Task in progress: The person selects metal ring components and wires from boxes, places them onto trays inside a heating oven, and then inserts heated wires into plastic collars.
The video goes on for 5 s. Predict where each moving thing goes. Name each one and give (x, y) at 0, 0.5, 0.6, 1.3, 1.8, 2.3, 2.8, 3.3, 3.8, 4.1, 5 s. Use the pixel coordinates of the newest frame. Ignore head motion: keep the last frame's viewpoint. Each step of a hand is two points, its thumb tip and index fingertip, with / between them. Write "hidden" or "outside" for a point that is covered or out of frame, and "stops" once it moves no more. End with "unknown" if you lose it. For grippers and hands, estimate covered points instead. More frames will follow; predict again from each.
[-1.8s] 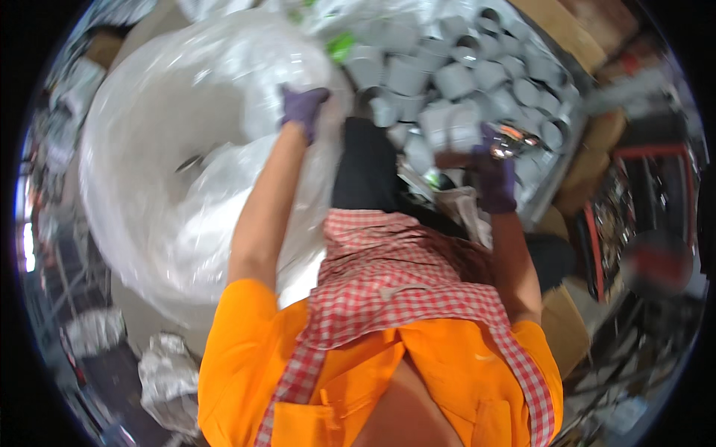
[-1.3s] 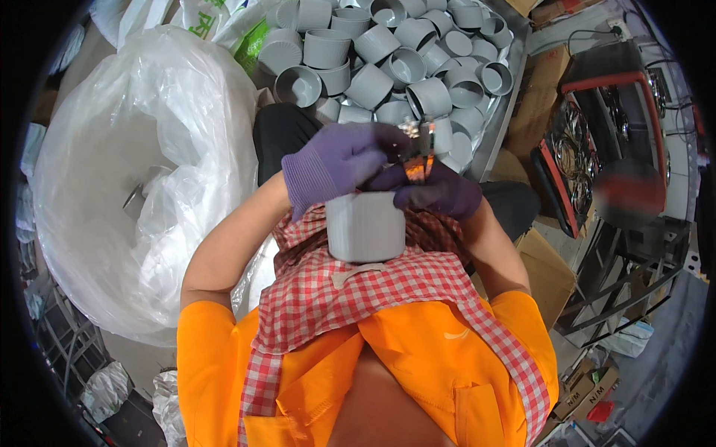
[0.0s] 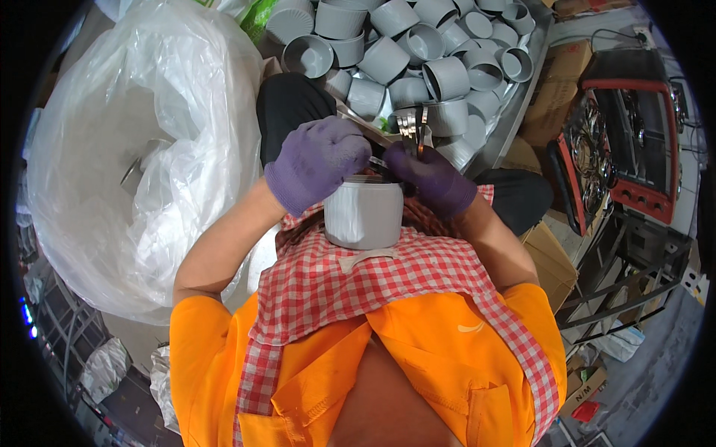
bunch of shiny metal rings: (412, 130) (405, 131) (401, 132) (407, 127) (412, 141) (407, 129) (420, 125) (411, 150) (375, 147) (379, 145) (417, 157)
gray ribbed plastic cup: (364, 212) (364, 214) (365, 216) (363, 211) (366, 207) (360, 210) (352, 200) (346, 206) (346, 192) (349, 190) (370, 207)
single shiny metal ring: hidden hidden hidden hidden hidden hidden (367, 171) (346, 171) (342, 174) (347, 170) (372, 204)
left hand: (358, 158)/(358, 153) (354, 161)/(358, 153) (356, 158)/(358, 150) (354, 162)/(362, 151) (369, 167)/(383, 132) (378, 171)/(390, 161) (359, 164)/(365, 156) (336, 190)/(352, 179) (341, 210)/(347, 199) (336, 202)/(337, 189) (352, 180)/(366, 167)
right hand: (388, 162)/(383, 172) (386, 169)/(378, 171) (387, 163)/(380, 170) (391, 161)/(373, 147) (396, 139)/(387, 134) (383, 133)/(382, 136) (439, 110)/(429, 91) (386, 185)/(369, 169) (382, 191)/(368, 171) (379, 183)/(373, 163) (407, 184)/(393, 166)

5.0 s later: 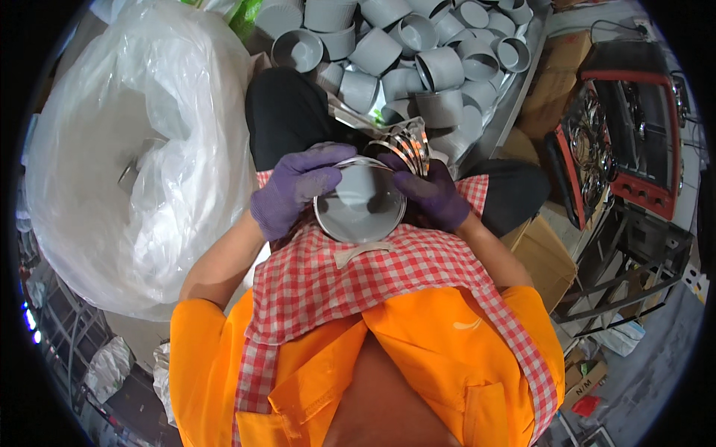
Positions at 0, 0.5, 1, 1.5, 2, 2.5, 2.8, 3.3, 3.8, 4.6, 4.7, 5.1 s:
bunch of shiny metal rings: (405, 150) (384, 179) (445, 59) (486, 49) (391, 132) (416, 155) (408, 132) (404, 82) (443, 63) (393, 141) (394, 145) (419, 143)
gray ribbed plastic cup: (359, 201) (362, 227) (90, 135) (117, 163) (117, 163) (117, 163) (117, 163) (117, 163) hidden hidden hidden hidden
gray ribbed plastic cup: (440, 68) (440, 68) (444, 65) (411, 78) (341, 196) (346, 195) (364, 194) (311, 171) (120, 163) stops
gray ribbed plastic cup: (440, 108) (440, 108) (440, 108) (440, 108) (440, 108) (440, 108) (440, 108) (420, 104) (398, 99) (342, 201) (344, 200) (362, 191)
single shiny metal ring: (359, 199) (360, 222) hidden hidden hidden hidden hidden hidden hidden hidden hidden hidden
single shiny metal ring: hidden hidden hidden hidden (345, 165) (345, 166) (363, 192) (306, 167) hidden hidden hidden hidden
single shiny metal ring: hidden hidden hidden hidden hidden hidden hidden hidden hidden (342, 172) (343, 173) (365, 189)
left hand: (338, 176)/(353, 161) (340, 225)/(357, 211) (92, 161)/(82, 144) (346, 116)/(358, 78) (331, 176)/(340, 158) (323, 163)/(353, 165) (328, 160)/(351, 148) (232, 154)/(250, 122) (231, 110)/(222, 81) (307, 186)/(316, 164) (314, 172)/(332, 162) (329, 185)/(349, 159)
right hand: (395, 178)/(381, 159) (387, 222)/(367, 204) (435, 74)/(424, 66) (449, 75)/(447, 70) (376, 175)/(363, 165) (390, 170)/(378, 161) (398, 157)/(379, 150) (406, 100)/(394, 103) (429, 81)/(422, 84) (377, 182)/(363, 178) (378, 184)/(364, 181) (406, 166)/(388, 157)

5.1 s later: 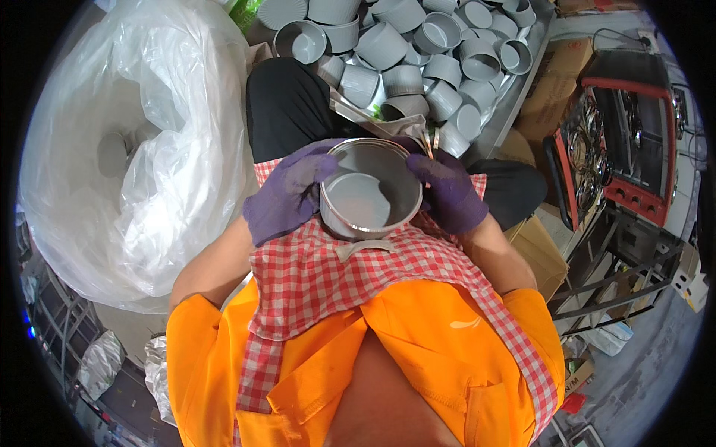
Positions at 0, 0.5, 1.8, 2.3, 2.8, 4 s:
bunch of shiny metal rings: (425, 143) (393, 146) (431, 29) (369, 135) (398, 127) (346, 27)
gray ribbed plastic cup: (370, 189) (369, 231) hidden (116, 142) (116, 142) hidden
gray ribbed plastic cup: (381, 47) (381, 47) (372, 42) (334, 189) (339, 182) (105, 110)
single shiny metal ring: (370, 186) (369, 231) hidden hidden hidden hidden
left hand: (335, 180)/(356, 155) (345, 203)/(353, 194) (298, 117)/(300, 80) (329, 175)/(341, 156) (325, 153)/(352, 158) (178, 118)/(163, 88)
right hand: (412, 165)/(393, 154) (395, 186)/(381, 181) (396, 55)/(395, 51) (372, 169)/(359, 167) (382, 163)/(371, 161) (330, 58)/(328, 52)

